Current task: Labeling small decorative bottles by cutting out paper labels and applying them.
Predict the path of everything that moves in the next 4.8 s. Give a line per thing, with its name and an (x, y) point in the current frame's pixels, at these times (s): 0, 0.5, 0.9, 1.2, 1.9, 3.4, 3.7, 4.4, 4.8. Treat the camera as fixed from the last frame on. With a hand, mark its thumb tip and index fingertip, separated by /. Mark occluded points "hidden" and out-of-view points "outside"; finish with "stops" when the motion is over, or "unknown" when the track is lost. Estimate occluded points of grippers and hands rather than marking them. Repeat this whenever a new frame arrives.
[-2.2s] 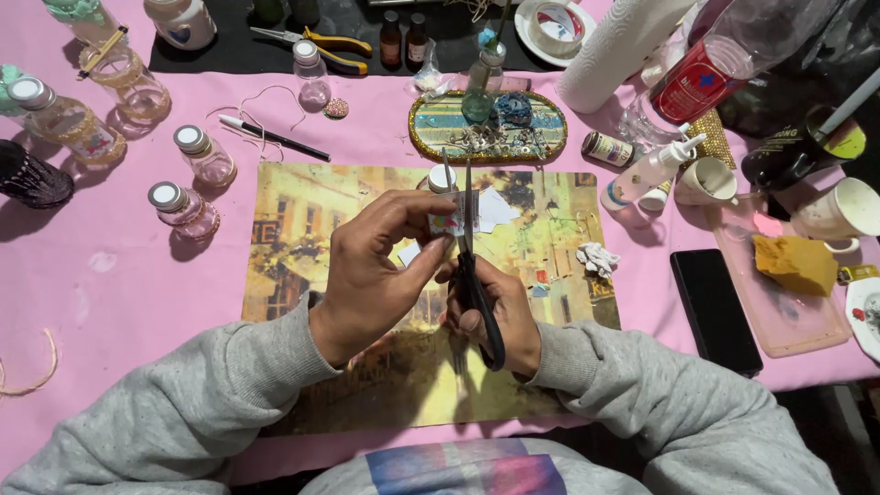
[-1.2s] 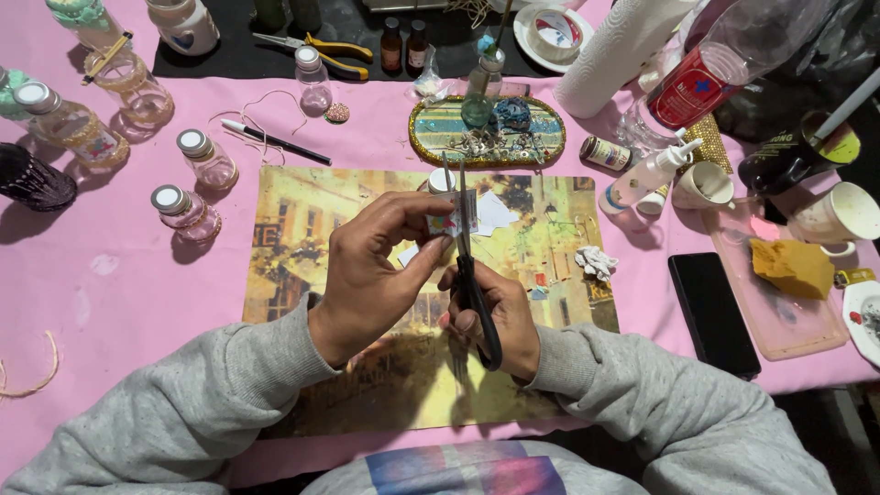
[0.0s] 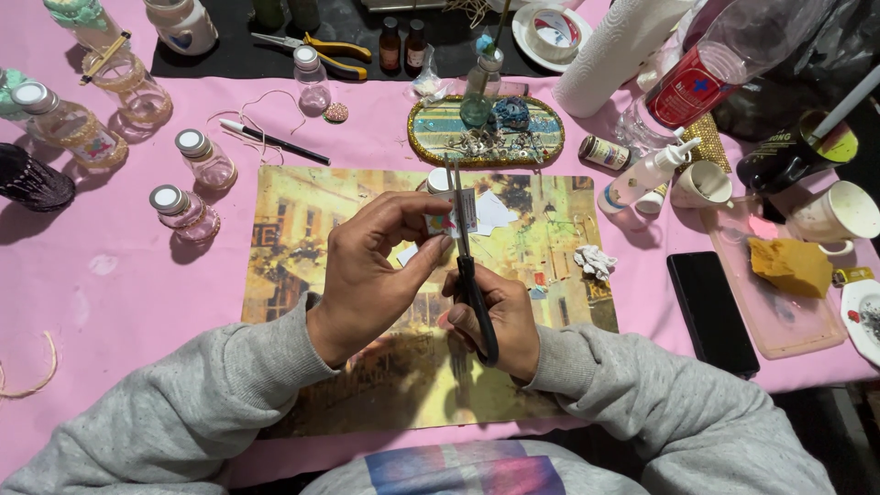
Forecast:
black-handled scissors: (466, 269) (469, 271) (472, 272) (473, 272) (566, 218) (470, 283) stops
small colorful sticker label: (441, 223) (444, 226) (448, 230) (449, 231) (456, 245) (445, 216) stops
left hand: (444, 243)/(449, 205) (449, 245)/(451, 209) (453, 249)/(455, 213) (452, 251)/(457, 212) (455, 255)/(450, 232) (441, 238)/(438, 200) (444, 243)/(441, 208) stops
right hand: (455, 311)/(448, 296) (450, 305)/(452, 299) (448, 307)/(456, 302) (448, 308)/(459, 306) (510, 247)/(521, 218) (477, 335)/(444, 300) (473, 328)/(442, 297) stops

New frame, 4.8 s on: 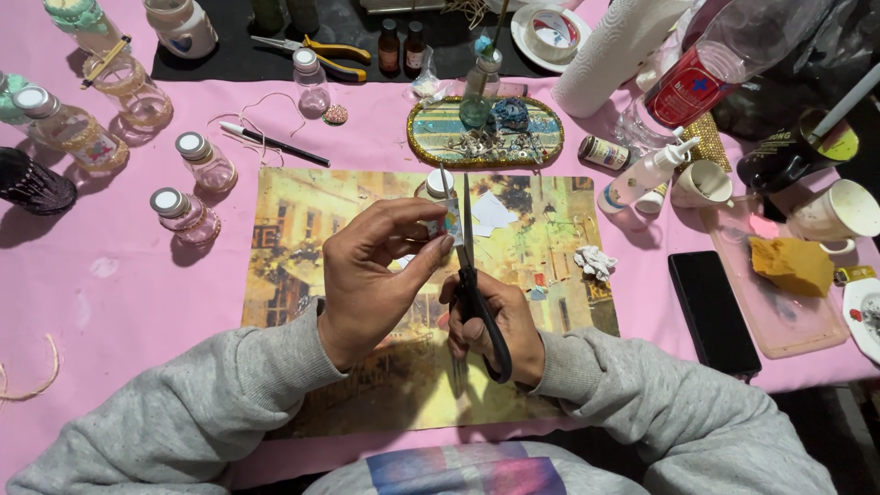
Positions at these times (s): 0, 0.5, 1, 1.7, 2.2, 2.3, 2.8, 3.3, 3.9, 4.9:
black-handled scissors: (469, 279) (468, 277) (468, 276) (468, 274) (469, 271) (476, 270) (514, 226) (531, 262) (483, 270) (492, 307)
small colorful sticker label: (447, 223) (446, 222) (446, 223) (446, 223) (448, 223) (448, 223) (432, 212) (437, 218) (440, 227) (457, 243)
left hand: (447, 246)/(444, 210) (447, 246)/(444, 210) (447, 247)/(444, 211) (446, 246)/(443, 207) (447, 247)/(442, 208) (446, 246)/(440, 208) (432, 229)/(411, 196) (430, 223)/(426, 198) (439, 238)/(438, 212) (455, 253)/(455, 230)
right hand: (475, 326)/(444, 299) (470, 321)/(444, 298) (467, 318)/(449, 304) (452, 319)/(451, 305) (447, 312)/(454, 305) (455, 310)/(457, 298) (499, 250)/(489, 239) (524, 307)/(509, 271) (481, 320)/(451, 278) (523, 272)/(504, 250)

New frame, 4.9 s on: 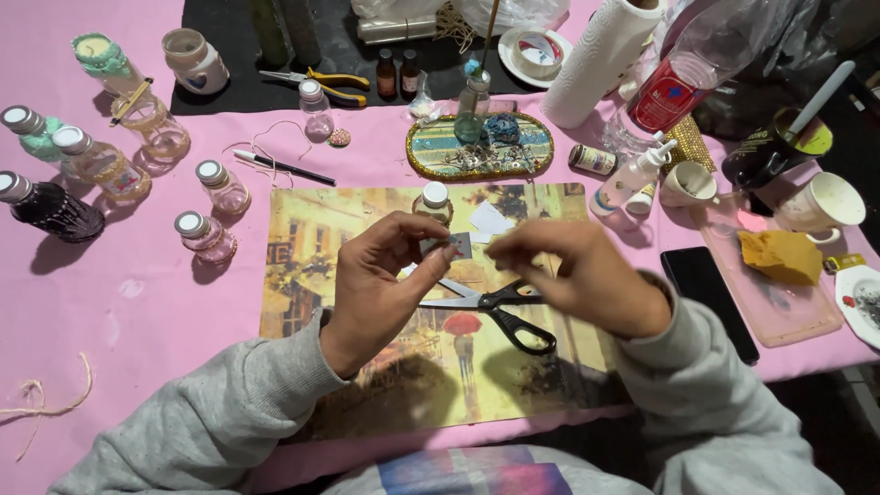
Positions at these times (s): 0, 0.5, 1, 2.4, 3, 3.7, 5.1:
small colorful sticker label: (448, 246) (447, 264) (450, 265) (457, 280) stops
left hand: (448, 256)/(446, 234) (452, 262)/(455, 248) (449, 261)/(454, 251) (455, 271)/(459, 264) stops
right hand: (514, 271)/(495, 251) (474, 250)/(460, 258) (473, 252)/(461, 257) (474, 267)/(466, 271) stops

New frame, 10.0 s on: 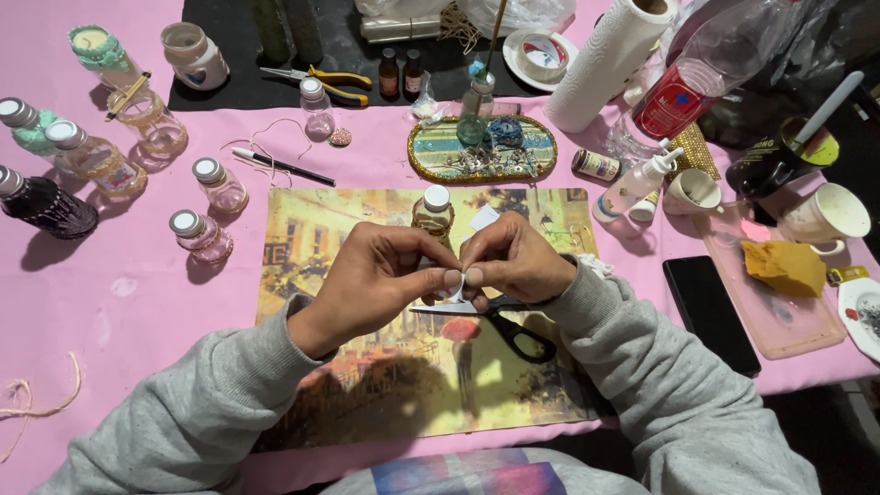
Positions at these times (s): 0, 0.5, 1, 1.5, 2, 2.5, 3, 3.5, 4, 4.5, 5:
small colorful sticker label: (457, 285) (453, 283) (454, 283) (454, 286) (454, 287) (454, 287) (455, 283) (443, 267) (444, 262) (505, 118) (531, 194)
left hand: (452, 276)/(458, 270) (450, 274)/(454, 268) (448, 272)/(453, 267) (449, 276)/(455, 272) (450, 277)/(454, 273) (450, 277)/(454, 273) (453, 283)/(462, 275) (435, 241)/(446, 246) (435, 231)/(443, 208) (436, 247)/(419, 173) (429, 241)/(445, 192)
right hand: (474, 277)/(467, 279) (468, 273)/(463, 278) (467, 272)/(463, 278) (469, 278)/(465, 283) (468, 278)/(466, 283) (465, 275)/(467, 281) (469, 270)/(461, 277) (504, 234)/(519, 228) (455, 265)/(462, 252) (492, 194)/(517, 132) (552, 192)/(546, 189)

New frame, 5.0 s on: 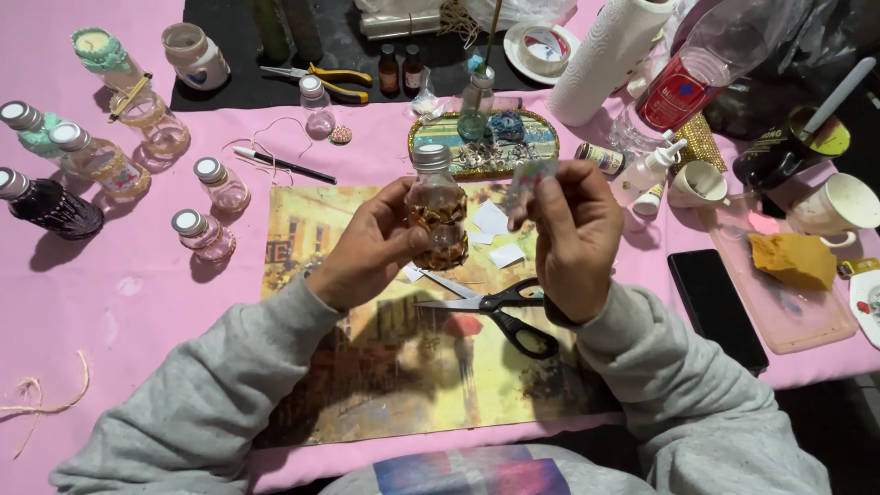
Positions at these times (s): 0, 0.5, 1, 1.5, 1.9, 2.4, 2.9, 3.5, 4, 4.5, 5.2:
small colorful sticker label: (529, 186) (465, 246) (460, 243) (460, 243) (459, 240) (458, 240) (459, 240) (458, 240) (483, 225) (505, 194) (490, 194)
small glass bottle with gold trim and silver cap: (436, 213) (444, 211) (449, 210) (448, 210) (447, 209) (447, 210) (447, 210) (447, 210) (445, 209) (446, 210) (411, 220)
left hand: (426, 235)/(443, 185) (427, 225)/(451, 190) (405, 206)/(458, 193) (397, 201)/(460, 192) (393, 198)/(459, 188) (394, 196)/(461, 189) (395, 194)/(465, 193) (389, 193)/(462, 194) (392, 193)/(457, 187) (435, 242)/(446, 186) (422, 241)/(407, 198)
right hand: (550, 183)/(544, 180) (488, 245)/(488, 255) (481, 244)/(479, 248) (480, 244)/(477, 246) (486, 240)/(477, 242) (508, 232)/(481, 238) (507, 230)/(482, 237) (507, 229)/(482, 238) (537, 215)/(508, 226) (544, 209)/(523, 200) (501, 215)/(501, 198)

